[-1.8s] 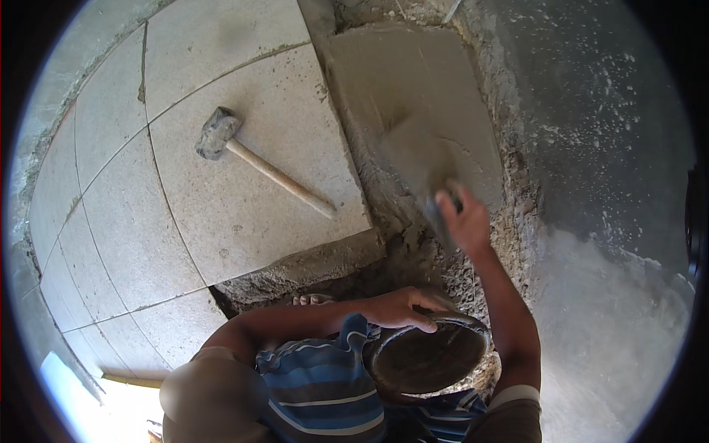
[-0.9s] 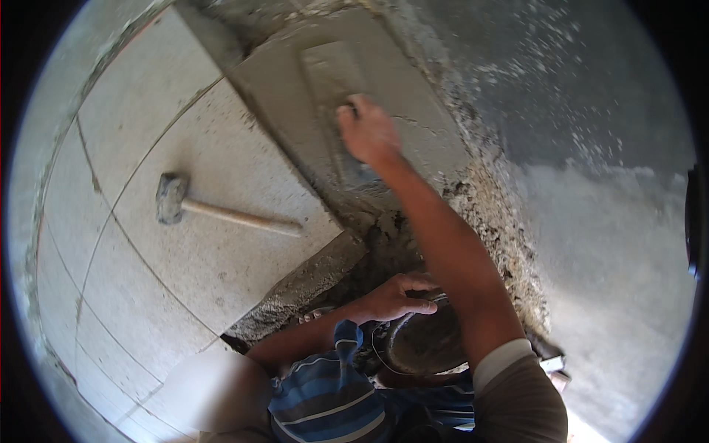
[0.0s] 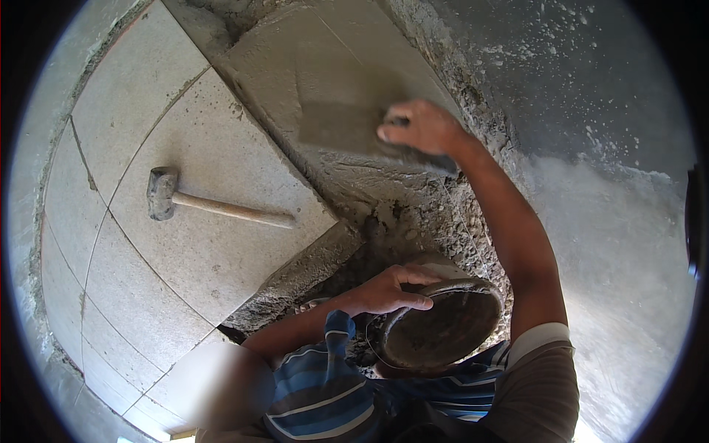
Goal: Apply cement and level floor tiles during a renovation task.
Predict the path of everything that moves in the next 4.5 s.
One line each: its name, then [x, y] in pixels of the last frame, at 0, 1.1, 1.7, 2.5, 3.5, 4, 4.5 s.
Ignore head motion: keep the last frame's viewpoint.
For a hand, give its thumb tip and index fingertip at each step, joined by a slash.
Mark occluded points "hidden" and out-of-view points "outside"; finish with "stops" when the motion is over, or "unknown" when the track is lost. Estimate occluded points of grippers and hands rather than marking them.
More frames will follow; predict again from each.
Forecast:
rectangular cement trowel: [374, 135] [433, 160] [507, 347] [463, 351] [403, 158] [388, 145] [428, 175]
cement-coated bucket with wire handle: [439, 321] [441, 323] [454, 323] [448, 319] [441, 329] stops
left hand: [431, 308]/[444, 283] [427, 302]/[438, 282] [440, 314]/[454, 293] [429, 298]/[441, 278] [433, 319]/[444, 297] stops
right hand: [382, 135]/[395, 126] [447, 179]/[461, 168] [501, 349]/[507, 348] [463, 369]/[464, 371] [410, 178]/[423, 163] [400, 149]/[411, 135] [436, 198]/[447, 173]

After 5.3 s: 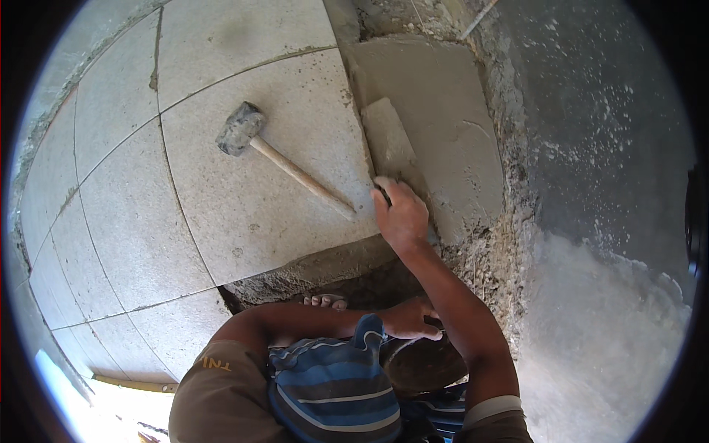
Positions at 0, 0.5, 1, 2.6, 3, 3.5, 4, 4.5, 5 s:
rectangular cement trowel: [399, 166] [387, 146] [516, 229] [514, 352] [434, 203] [445, 123] [453, 230] [459, 165] [445, 163]
cement-coated bucket with wire handle: [423, 361] [415, 363] [420, 348] [438, 351] [437, 349] [432, 348] [441, 346] [433, 349] [424, 356]
left hand: [438, 337]/[449, 322] [432, 338]/[441, 326] [418, 318]/[429, 301] [423, 330]/[429, 310] [430, 333]/[441, 314] [433, 332]/[447, 311] [429, 334]/[436, 315] [425, 334]/[435, 315] [421, 334]/[430, 328]
right hand: [373, 191]/[380, 180] [367, 170]/[374, 164] [491, 249]/[494, 240] [518, 365]/[526, 358] [443, 224]/[454, 207] [438, 117]/[449, 110] [467, 250]/[477, 235] [471, 166]/[462, 172] [451, 153]/[439, 170]

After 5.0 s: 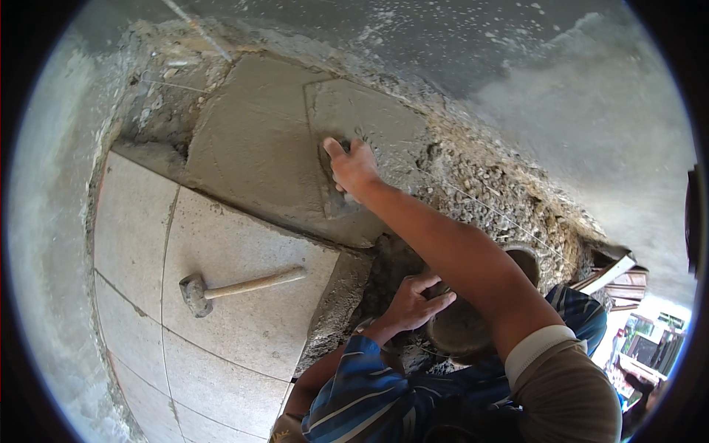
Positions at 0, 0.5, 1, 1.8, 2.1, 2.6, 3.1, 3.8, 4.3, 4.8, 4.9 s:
rectangular cement trowel: [335, 150] [396, 180] [425, 177] [370, 158] [359, 170] [346, 150] [349, 151] [309, 134] [447, 153] [452, 155] [486, 173]
cement-coated bucket with wire handle: [471, 316] [478, 309] [480, 304] [480, 302] [475, 302] [474, 303] [476, 301] [465, 307] [478, 297] stops
left hand: [452, 300]/[457, 287] [455, 297]/[459, 283] [453, 297]/[453, 272] [459, 295]/[458, 266] [457, 297]/[456, 271] [457, 297]/[457, 271] [455, 294]/[455, 266] [451, 297]/[450, 270] [449, 302]/[450, 276] [448, 296]/[447, 269] [447, 296]/[447, 270]
right hand: [326, 142]/[340, 157] [395, 171]/[395, 184] [441, 164]/[430, 175] [379, 163]/[393, 149] [375, 176]/[387, 156] [357, 158]/[374, 139] [352, 157]/[370, 139] [313, 130]/[325, 114] [463, 164]/[462, 146] [464, 158]/[464, 144] [499, 180]/[500, 165]

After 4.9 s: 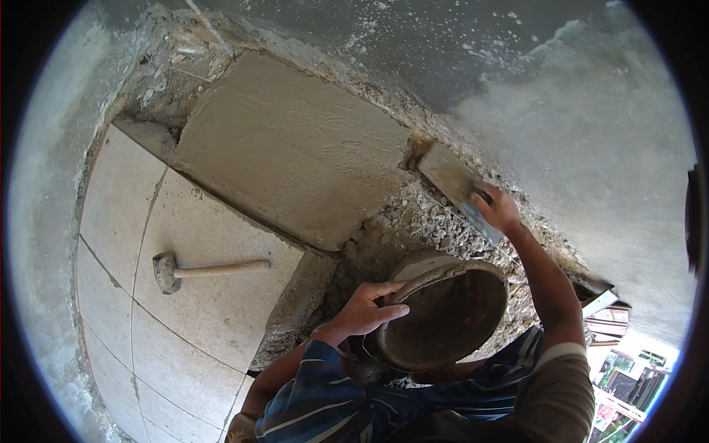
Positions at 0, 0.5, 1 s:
rectangular cement trowel: [462, 190] [304, 115] [377, 137]
right hand: [474, 198]/[477, 184] [310, 116]/[318, 102] [383, 139]/[390, 125]

